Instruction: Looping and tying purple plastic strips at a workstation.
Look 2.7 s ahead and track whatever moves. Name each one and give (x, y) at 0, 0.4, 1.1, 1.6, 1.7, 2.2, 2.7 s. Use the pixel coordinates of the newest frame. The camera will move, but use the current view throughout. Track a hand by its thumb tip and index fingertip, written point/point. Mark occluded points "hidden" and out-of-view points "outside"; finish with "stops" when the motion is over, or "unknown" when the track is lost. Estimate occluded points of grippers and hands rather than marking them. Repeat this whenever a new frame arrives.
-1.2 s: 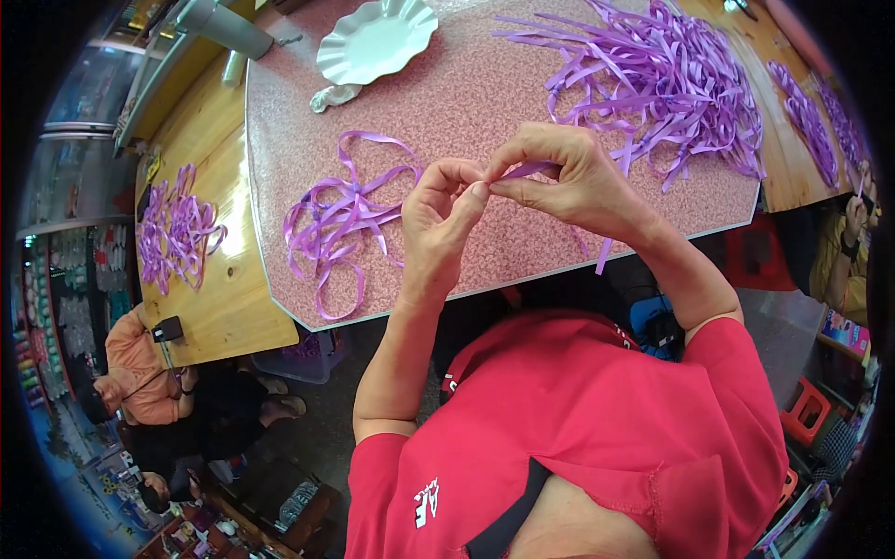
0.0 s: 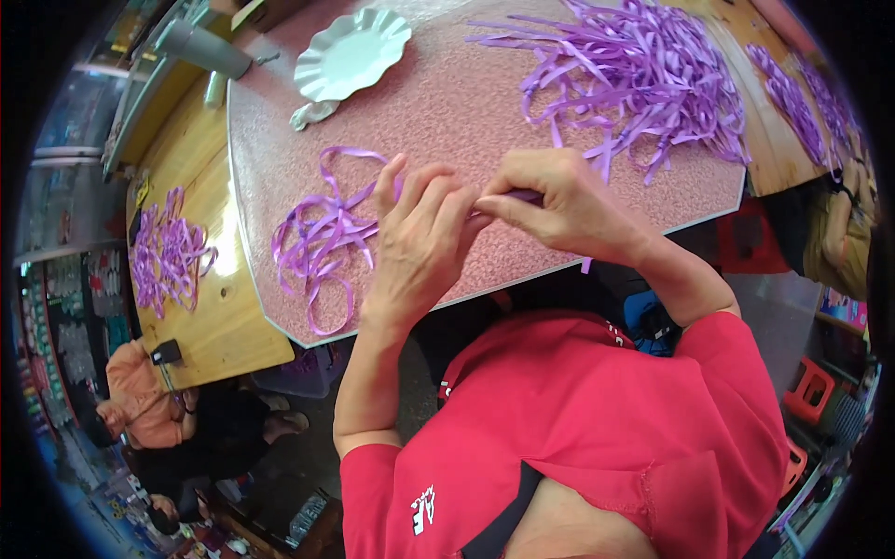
purple plastic strip: (520, 197) (554, 161) (552, 162) (551, 133) (556, 138) (535, 126) (519, 216)
left hand: (482, 215)/(475, 193) (448, 254)/(444, 250) (439, 272)/(446, 286) (387, 275)/(388, 291) (363, 276)/(370, 292) (380, 216)/(351, 179) (504, 231)/(518, 197)
right hand: (489, 206)/(492, 195) (474, 249)/(484, 239) (469, 259)/(477, 253) (597, 102)/(594, 90) (637, 90)/(637, 79) (594, 130)/(588, 122) (529, 220)/(528, 219)

